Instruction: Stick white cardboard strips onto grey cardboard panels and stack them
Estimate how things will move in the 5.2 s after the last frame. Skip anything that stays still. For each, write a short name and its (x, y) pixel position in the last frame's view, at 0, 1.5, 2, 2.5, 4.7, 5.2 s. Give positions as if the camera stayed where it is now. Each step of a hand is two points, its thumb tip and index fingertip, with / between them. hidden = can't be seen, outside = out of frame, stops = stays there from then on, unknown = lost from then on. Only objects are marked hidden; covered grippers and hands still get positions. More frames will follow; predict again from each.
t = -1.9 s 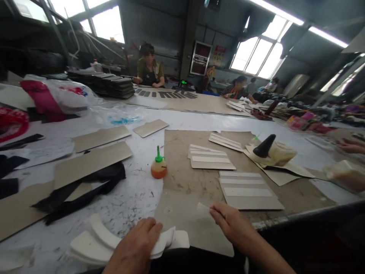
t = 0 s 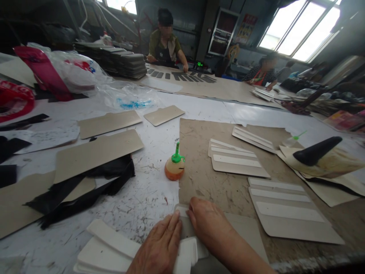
bunch of white cardboard strips: (128, 255) hidden hidden (152, 242) hidden outside
white cardboard strip: (184, 211) (201, 216) (203, 216) (213, 217) (216, 217) (216, 217)
right hand: (194, 211)/(191, 214) (245, 220)/(247, 223) (248, 222)/(256, 220) (236, 200)/(238, 184) unknown

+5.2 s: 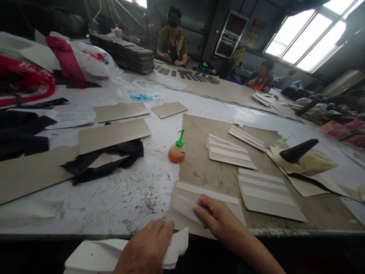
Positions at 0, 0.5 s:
bunch of white cardboard strips: (120, 255) (129, 237)
left hand: (162, 242)/(176, 224) (167, 223)/(180, 210)
right hand: (196, 208)/(200, 218) (194, 204)/(195, 207)

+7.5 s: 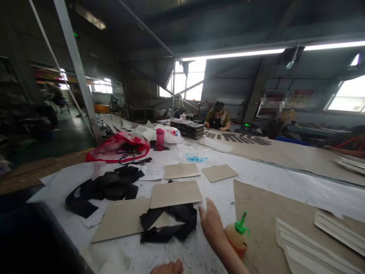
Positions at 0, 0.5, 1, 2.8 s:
grey cardboard panel: (176, 193) (198, 232) outside outside

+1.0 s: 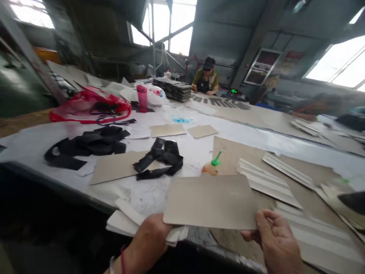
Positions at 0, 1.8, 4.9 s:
bunch of white cardboard strips: (137, 225) (151, 237) hidden
grey cardboard panel: (211, 202) (218, 231) (218, 231)
white cardboard strip: hidden (224, 212) (215, 204)
left hand: (168, 228)/(176, 228) (181, 237)/(194, 230) unknown
right hand: (252, 208)/(256, 212) (228, 212)/(231, 222) (248, 210)/(250, 211)

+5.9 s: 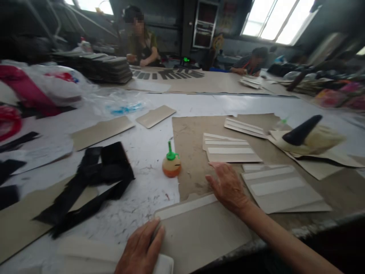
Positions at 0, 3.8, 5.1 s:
white cardboard strip: hidden (190, 262) (179, 240)
right hand: (206, 177)/(208, 165) (196, 254)/(199, 265) (177, 234)/(174, 230)

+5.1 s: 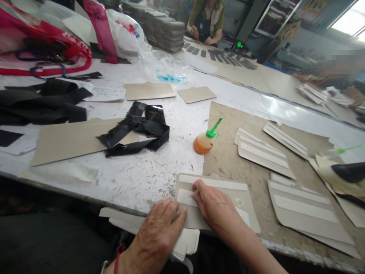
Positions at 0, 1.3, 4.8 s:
bunch of white cardboard strips: (137, 228) (144, 225) hidden
white cardboard strip: (197, 202) (214, 204) (212, 197)
right hand: (196, 196)/(194, 193) (198, 194)/(195, 194) (248, 201)/(246, 198)

